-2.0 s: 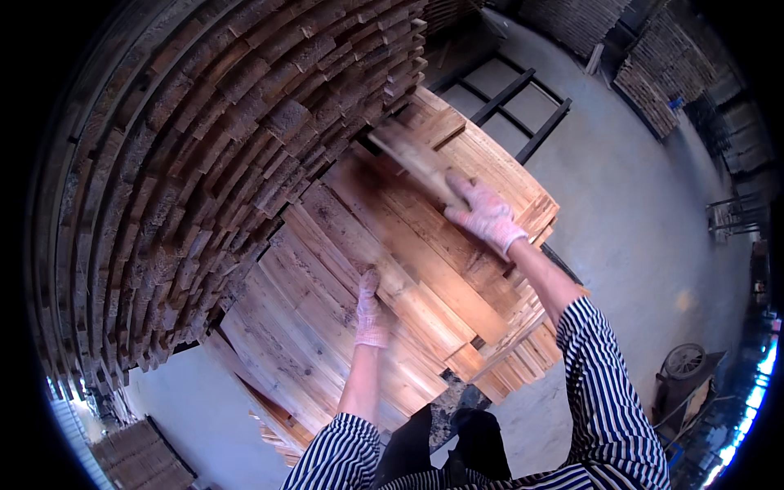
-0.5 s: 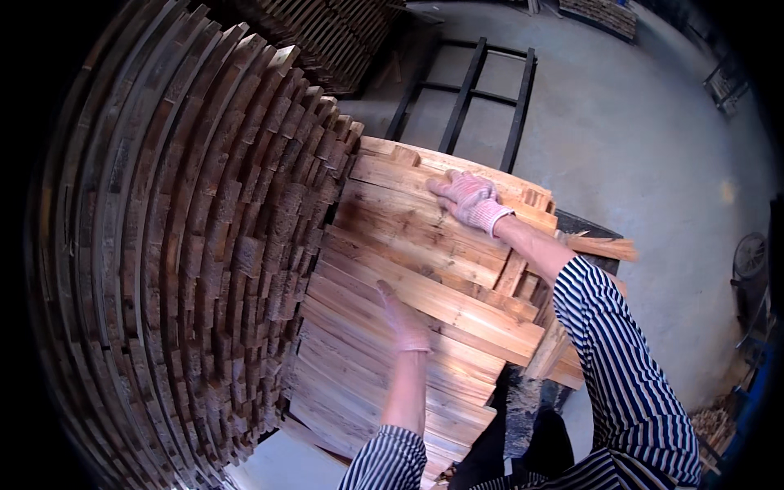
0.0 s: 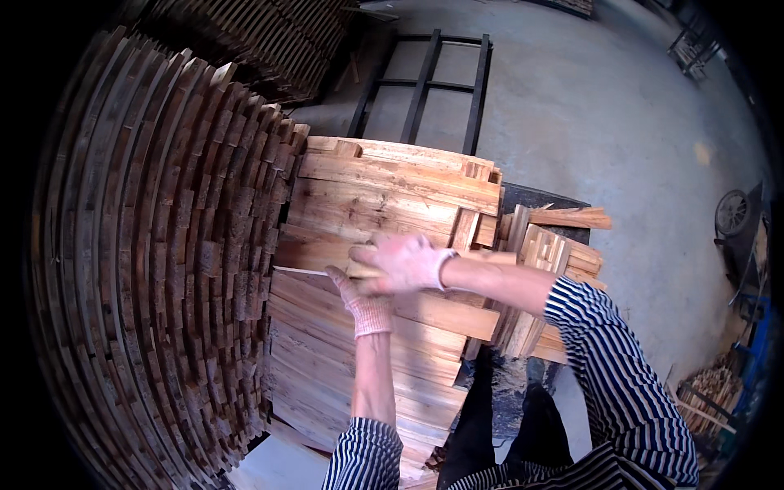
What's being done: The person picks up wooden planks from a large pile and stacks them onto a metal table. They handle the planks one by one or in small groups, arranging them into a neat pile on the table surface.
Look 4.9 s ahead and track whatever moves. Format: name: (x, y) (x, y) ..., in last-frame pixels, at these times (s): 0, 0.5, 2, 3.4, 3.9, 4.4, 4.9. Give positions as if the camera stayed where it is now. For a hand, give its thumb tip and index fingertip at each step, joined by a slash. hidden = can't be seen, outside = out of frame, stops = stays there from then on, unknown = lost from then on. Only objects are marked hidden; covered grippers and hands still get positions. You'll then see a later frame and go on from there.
pale wooden plank: (402, 156) (413, 144) (403, 145) stops
narrow wooden slat: hidden hidden hidden (550, 311) (565, 324) (582, 332) (582, 331)
narrow wooden board: hidden hidden hidden (544, 310) (559, 324) (577, 330) (577, 329)
pale wooden slat: hidden hidden hidden (537, 308) (533, 312) (528, 304) (571, 314)
left hand: (323, 268)/(358, 260) (378, 244)/(340, 226) (433, 293)/(414, 264) (523, 354)/(530, 357) (544, 359)/(539, 352) (529, 338)/(510, 333) (541, 331)/(517, 328)
right hand: (368, 277)/(360, 241) (393, 142)/(386, 134) (508, 279)/(494, 274) (544, 331)/(541, 328) (558, 340)/(556, 339) (576, 342)/(568, 344) (573, 347)/(568, 345)

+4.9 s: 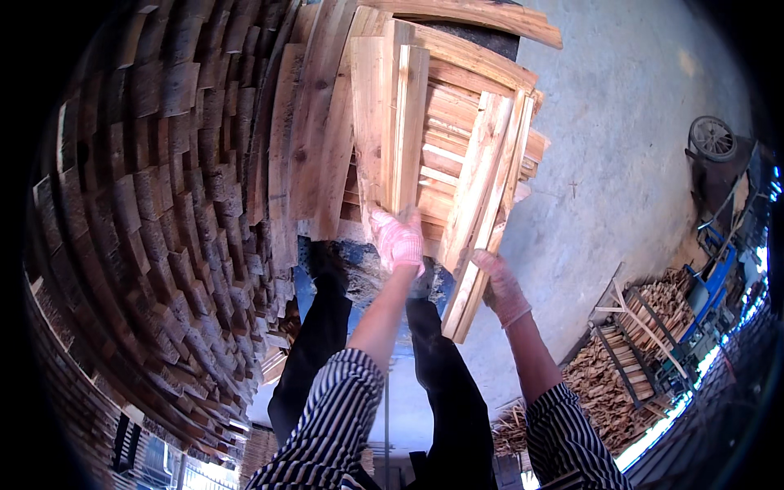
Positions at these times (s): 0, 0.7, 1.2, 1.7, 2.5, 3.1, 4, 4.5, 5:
narrow wooden slat: (496, 220) (464, 286) hidden hidden hidden (39, 251) hidden hidden hidden
narrow wooden board: (486, 214) (442, 329) hidden hidden hidden hidden hidden hidden hidden
pale wooden slat: (474, 184) (419, 298) hidden hidden (185, 441) (188, 435) (162, 427) stops
greyish wooden slat: (408, 141) (389, 324) hidden hidden (170, 441) (179, 429) (97, 369) (102, 342) (95, 390)
left hand: (417, 211)/(368, 204) (452, 397)/(406, 331) unknown
right hand: (475, 254)/(467, 244) (442, 360)/(433, 332) outside unknown

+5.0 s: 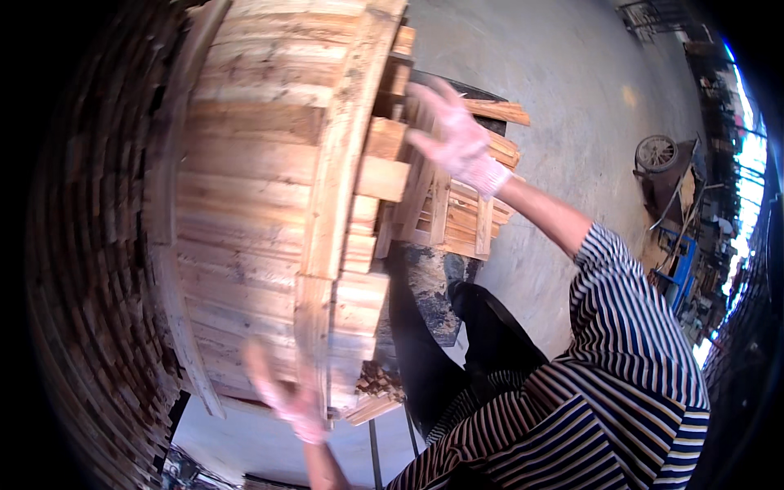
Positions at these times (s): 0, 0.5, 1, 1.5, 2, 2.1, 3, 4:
short pale wooden plank: (485, 220) (483, 202) (428, 178) (458, 174) (448, 187) (457, 188) (484, 240) (251, 381)
long tan wooden plank: (440, 202) (440, 202) (449, 162) (449, 174) (442, 183) (450, 187) (474, 251) (296, 187)
brown wooden plank: hidden (416, 156) (414, 156) (433, 172) (435, 187) (443, 191) (474, 258) (257, 384)
left hand: (302, 360)/(259, 345) (415, 206)/(394, 189) (412, 193)/(396, 180) (442, 219)/(428, 215) (442, 209)/(439, 213) (455, 215)/(448, 217) (508, 285)/(467, 267) (262, 374)/(257, 393)
right hand: (412, 134)/(411, 84) (472, 218)/(496, 205) (426, 205)/(455, 188) (446, 199)/(465, 185) (444, 200)/(448, 195) (454, 203)/(454, 200) (493, 266)/(490, 244) (232, 169)/(223, 111)

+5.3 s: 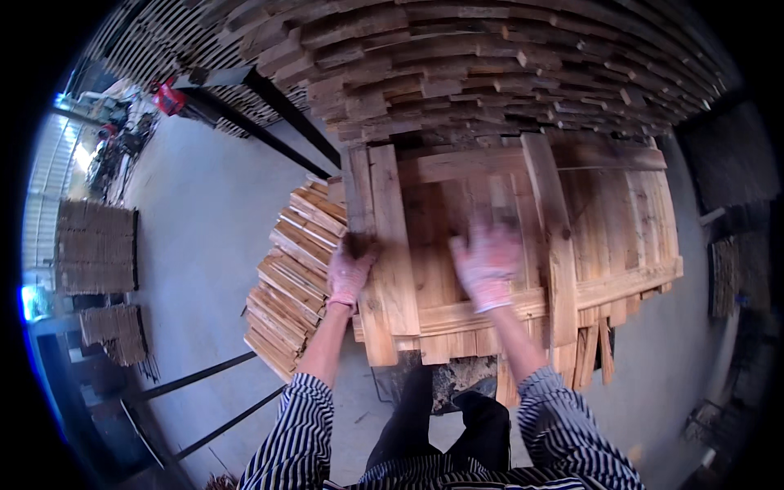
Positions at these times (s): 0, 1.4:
long tan wooden plank: (555, 239) (415, 238)
brown wooden plank: (365, 251) (348, 230)
left hand: (374, 245)/(353, 234) (346, 228)/(334, 216)
right hand: (474, 239)/(496, 206) (404, 238)/(426, 215)

